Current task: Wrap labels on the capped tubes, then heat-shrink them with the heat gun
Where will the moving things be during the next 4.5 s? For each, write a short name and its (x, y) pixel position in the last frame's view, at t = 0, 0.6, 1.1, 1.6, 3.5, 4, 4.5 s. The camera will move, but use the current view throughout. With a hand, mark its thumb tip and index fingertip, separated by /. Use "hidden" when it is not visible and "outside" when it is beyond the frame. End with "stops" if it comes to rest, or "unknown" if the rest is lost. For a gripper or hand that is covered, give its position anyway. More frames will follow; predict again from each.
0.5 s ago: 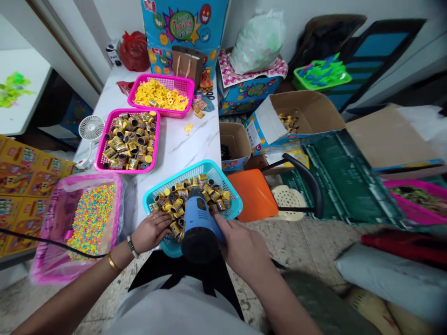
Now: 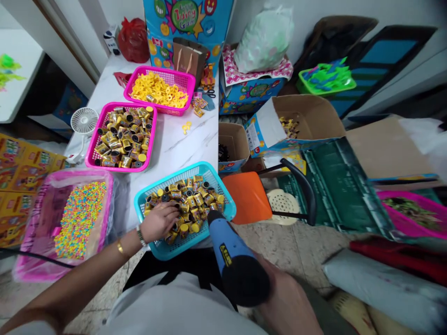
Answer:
blue heat gun: (234, 258) (229, 272) (205, 248) (220, 250) (242, 267) (234, 264) (226, 262)
left hand: (178, 219)/(181, 214) (186, 217)/(193, 209) (173, 216)/(179, 211) (191, 219)/(193, 207) (193, 230)/(197, 226) (205, 223)/(213, 221) (193, 228)/(196, 220)
right hand: (252, 277)/(240, 252) (263, 290)/(241, 253) (236, 266)/(222, 237) (242, 279)/(235, 250) (253, 295)/(248, 282) unknown

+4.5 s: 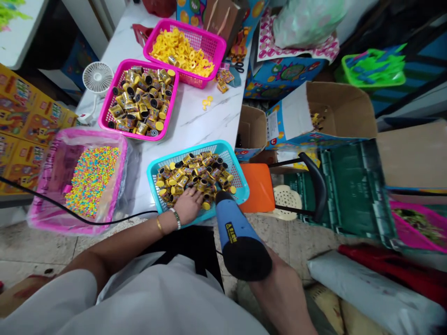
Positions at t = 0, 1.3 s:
blue heat gun: (238, 237) (262, 246)
left hand: (203, 204)/(207, 197) (212, 204)/(215, 201)
right hand: (252, 260)/(249, 236) (260, 269)/(260, 262)

